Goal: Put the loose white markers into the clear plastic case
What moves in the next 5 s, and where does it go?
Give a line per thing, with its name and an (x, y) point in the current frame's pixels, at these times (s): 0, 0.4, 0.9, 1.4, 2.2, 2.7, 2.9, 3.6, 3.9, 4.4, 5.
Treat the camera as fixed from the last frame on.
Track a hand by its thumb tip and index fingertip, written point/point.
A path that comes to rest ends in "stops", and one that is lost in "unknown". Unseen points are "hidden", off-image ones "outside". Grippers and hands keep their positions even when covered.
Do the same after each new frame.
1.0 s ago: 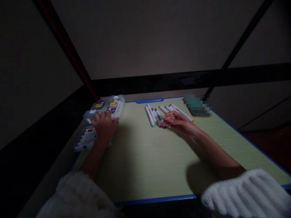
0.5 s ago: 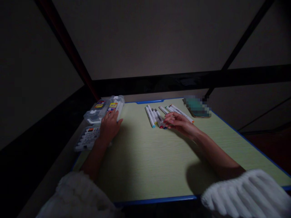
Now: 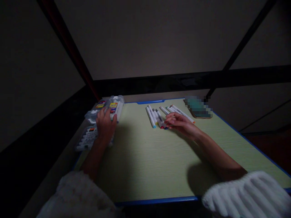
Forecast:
empty clear plastic marker case: (98, 108) (98, 108) (99, 108) (99, 108) (100, 108) (100, 102) (102, 97) (134, 99) (153, 112) (163, 122) (157, 116)
left hand: (116, 115)/(111, 108) (104, 116)/(95, 110) (103, 116)/(96, 112) (104, 115)/(94, 112) (105, 115)/(95, 111) (106, 113)/(95, 104) (109, 112)/(95, 101) (132, 123)/(121, 111) (143, 134)/(138, 121) (148, 141)/(147, 128) (138, 126)/(133, 113)
right hand: (168, 122)/(167, 117) (168, 122)/(167, 118) (167, 123)/(166, 119) (167, 124)/(165, 119) (166, 125)/(165, 121) (165, 125)/(165, 121) (165, 125)/(164, 121) (166, 121)/(165, 118) (178, 108)/(177, 106) (180, 108)/(178, 105) (174, 113)/(172, 108)

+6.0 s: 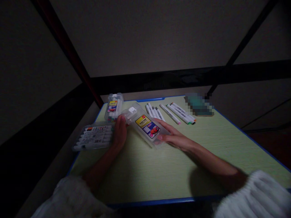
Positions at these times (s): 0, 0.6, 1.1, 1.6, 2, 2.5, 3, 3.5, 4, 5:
empty clear plastic marker case: (144, 125) (143, 130) (143, 132) (143, 132) (143, 132) (143, 132) (143, 132) (143, 132) (145, 127) (156, 135)
left hand: (123, 117)/(127, 116) (133, 120)/(128, 116) (132, 120)/(130, 115) (133, 121)/(130, 115) (133, 122)/(129, 116) (133, 123)/(130, 116) (133, 122)/(129, 116) (133, 123)/(129, 116) (132, 119)/(125, 111) (155, 137)/(157, 130)
right hand: (157, 138)/(151, 119) (157, 145)/(148, 122) (156, 144)/(147, 124) (156, 145)/(147, 124) (156, 148)/(147, 125) (156, 148)/(148, 124) (156, 148)/(147, 124) (156, 148)/(147, 124) (157, 141)/(150, 120) (160, 125)/(163, 107)

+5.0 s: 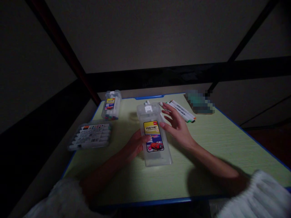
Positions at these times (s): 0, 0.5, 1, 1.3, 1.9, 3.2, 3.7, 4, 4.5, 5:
empty clear plastic marker case: (154, 134) (161, 146) (162, 147) (162, 149) (162, 147) (161, 146) (162, 152) (161, 154) (162, 157) (160, 157)
left hand: (153, 138)/(156, 129) (159, 150)/(158, 137) (160, 151)/(156, 139) (160, 152)/(157, 139) (160, 151)/(157, 136) (159, 147)/(157, 134) (159, 156)/(159, 139) (158, 157)/(159, 141) (158, 161)/(159, 144) (156, 160)/(160, 142)
right hand: (159, 124)/(162, 105) (159, 124)/(155, 112) (158, 124)/(158, 117) (159, 125)/(159, 117) (161, 124)/(166, 120) (160, 127)/(154, 119) (167, 120)/(158, 113) (166, 120)/(159, 117) (169, 115)/(162, 116) (170, 111)/(162, 115)

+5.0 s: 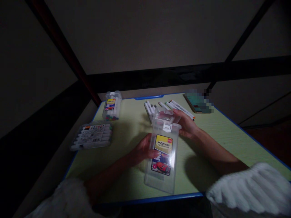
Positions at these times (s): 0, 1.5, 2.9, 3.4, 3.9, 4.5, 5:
empty clear plastic marker case: (162, 153) (151, 155) (145, 156) (144, 155) (143, 137) (141, 114) (138, 114)
right hand: (170, 109)/(163, 114) (174, 112)/(165, 117) (194, 120)/(167, 123) (188, 131)/(168, 130) (183, 125)/(166, 122) (170, 120)/(161, 115) (160, 124)/(155, 115)

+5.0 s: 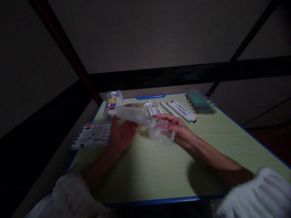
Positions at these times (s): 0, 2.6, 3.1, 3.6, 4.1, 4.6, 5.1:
empty clear plastic marker case: (139, 115) (140, 118) (142, 117) (141, 117) (143, 115) (144, 114) (139, 109)
right hand: (161, 126)/(156, 116) (153, 149)/(149, 121) (155, 145)/(152, 117) (156, 145)/(152, 119) (158, 145)/(153, 120) (163, 144)/(156, 120) (178, 119)/(178, 121)

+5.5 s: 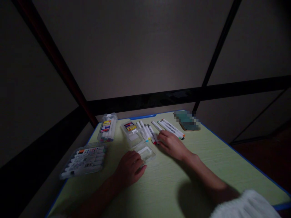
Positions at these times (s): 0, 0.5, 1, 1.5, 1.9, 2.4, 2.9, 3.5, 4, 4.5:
white marker with turquoise end: (142, 132) (142, 132) (142, 132) (145, 131) (145, 136) (144, 135) (148, 134) (152, 138) (149, 146) (148, 151)
left hand: (145, 164)/(143, 166) (138, 156)/(138, 160) (139, 158)/(140, 163) (140, 158)/(140, 163) (141, 158)/(141, 163) (140, 157)/(140, 162) (140, 157)/(140, 162) (139, 157)/(142, 155) (143, 161)/(149, 154) (145, 164)/(149, 154)
right hand: (159, 141)/(159, 143) (152, 143)/(149, 139) (150, 147)/(144, 140) (152, 142)/(151, 143) (151, 144)/(153, 141) (153, 141)/(153, 140) (154, 137)/(154, 137) (154, 143)/(153, 140) (150, 151)/(148, 148) (148, 157)/(144, 154)

